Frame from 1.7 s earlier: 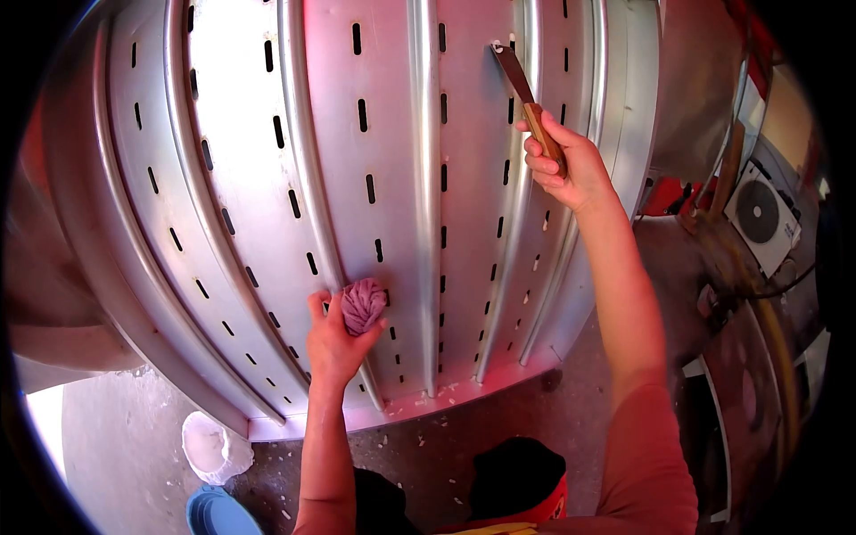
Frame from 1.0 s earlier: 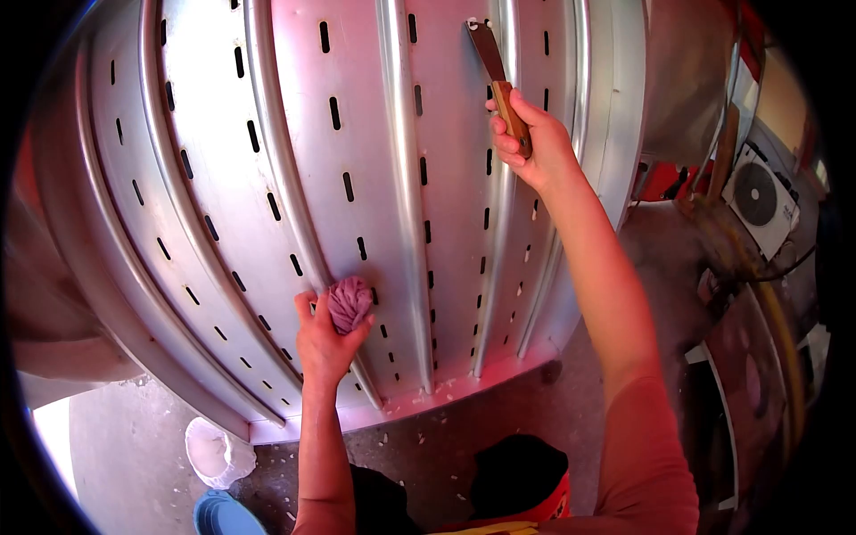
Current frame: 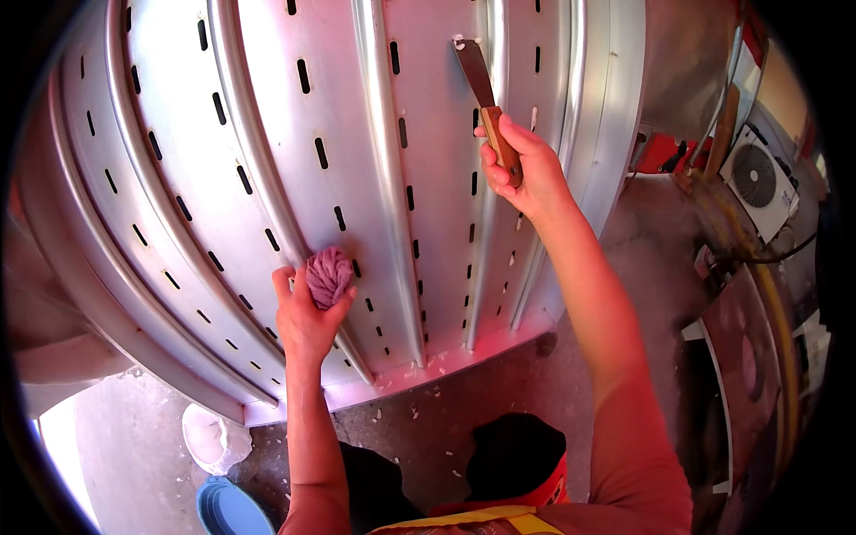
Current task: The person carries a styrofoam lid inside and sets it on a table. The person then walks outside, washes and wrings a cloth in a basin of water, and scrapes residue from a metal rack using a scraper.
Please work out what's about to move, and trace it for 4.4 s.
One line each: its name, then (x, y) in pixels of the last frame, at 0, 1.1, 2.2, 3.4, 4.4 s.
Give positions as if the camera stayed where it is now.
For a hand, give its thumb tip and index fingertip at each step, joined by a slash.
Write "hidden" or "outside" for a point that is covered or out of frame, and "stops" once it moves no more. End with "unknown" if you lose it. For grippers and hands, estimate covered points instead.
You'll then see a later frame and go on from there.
metal scraper with wooden handle: (490, 111) (474, 227) (493, 380) (513, 334) (518, 302)
purple cloth: (329, 276) (326, 277) (475, 392) (437, 324) (435, 325)
left hand: (349, 292)/(314, 266) (348, 295)/(318, 271) (466, 407)/(477, 360) (441, 336)/(437, 304) (436, 335)/(432, 305)
right hand: (508, 114)/(482, 133) (491, 239)/(469, 246) (499, 387)/(499, 393) (517, 337)/(511, 348) (524, 307)/(513, 319)

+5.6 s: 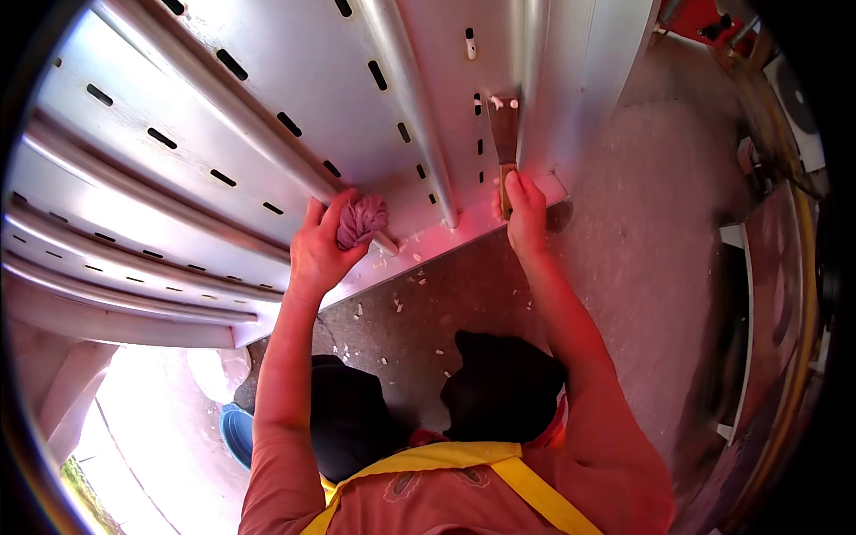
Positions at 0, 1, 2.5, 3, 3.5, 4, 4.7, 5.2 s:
metal scraper with wooden handle: (507, 159) (507, 166) (506, 157) (514, 172) (506, 131) (497, 137) (505, 74) (500, 52)
right hand: (512, 172)/(497, 182) (514, 179)/(498, 192) (512, 176)/(506, 190) (516, 184)/(510, 199) (512, 148)/(497, 165) (505, 145)/(488, 164) (516, 91)/(490, 111) (511, 63)/(491, 90)

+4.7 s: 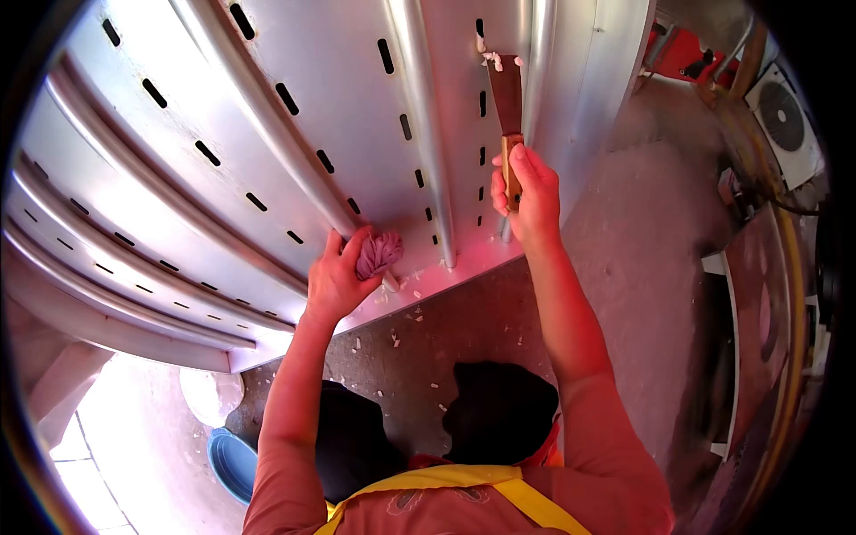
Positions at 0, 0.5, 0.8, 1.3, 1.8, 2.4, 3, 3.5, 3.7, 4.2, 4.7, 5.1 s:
metal scraper with wooden handle: (511, 132) (508, 115) (509, 136) (509, 110) (515, 48) (508, 4) (521, 10) (546, 43) (520, 153) (520, 38) (511, 31) (531, 48)
right hand: (520, 148)/(497, 164) (518, 125)/(499, 146) (516, 146)/(498, 164) (520, 121)/(496, 140) (523, 55)/(506, 84) (531, 13)/(490, 37) (540, 14)/(505, 44) (566, 58)/(525, 76) (528, 169)/(510, 182) (530, 48)/(504, 68) (526, 37)/(497, 62) (546, 65)/(510, 79)

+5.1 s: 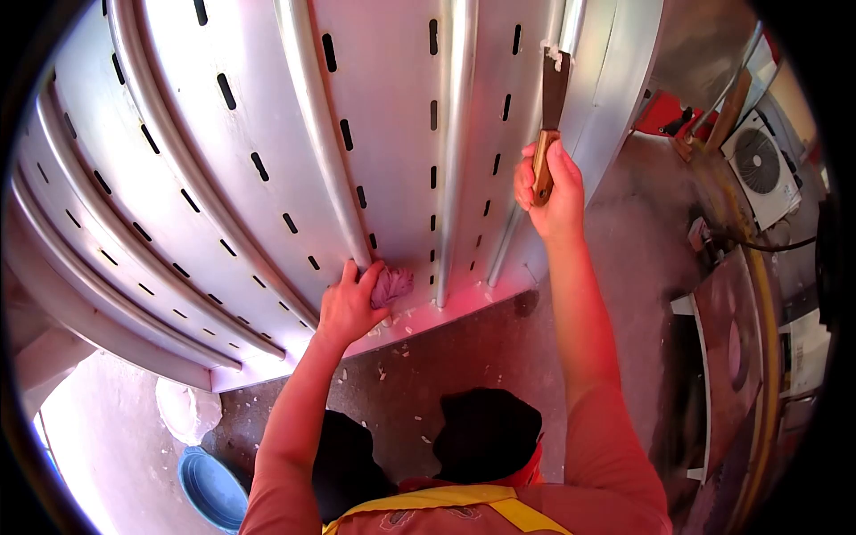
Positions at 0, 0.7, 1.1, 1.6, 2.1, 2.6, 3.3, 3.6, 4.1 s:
metal scraper with wooden handle: (550, 128) (489, 314) (491, 321) (557, 155) (465, 297) (567, 214) (575, 161) (562, 187) (568, 175)
purple cloth: (391, 285) (390, 284) (391, 283) (391, 288) (380, 306) (419, 324) (389, 306) stops
left hand: (384, 305)/(381, 264) (385, 303)/(380, 264) (386, 303)/(381, 265) (392, 307)/(384, 267) (375, 309)/(389, 264) (433, 326)/(433, 302) (398, 307)/(387, 291) stops
right hand: (559, 143)/(530, 151) (490, 332)/(495, 326) (492, 339)/(497, 331) (563, 169)/(537, 170) (455, 306)/(451, 304) (569, 226)/(560, 234) (577, 173)/(568, 188) (565, 196)/(552, 207) (571, 184)/(558, 195)

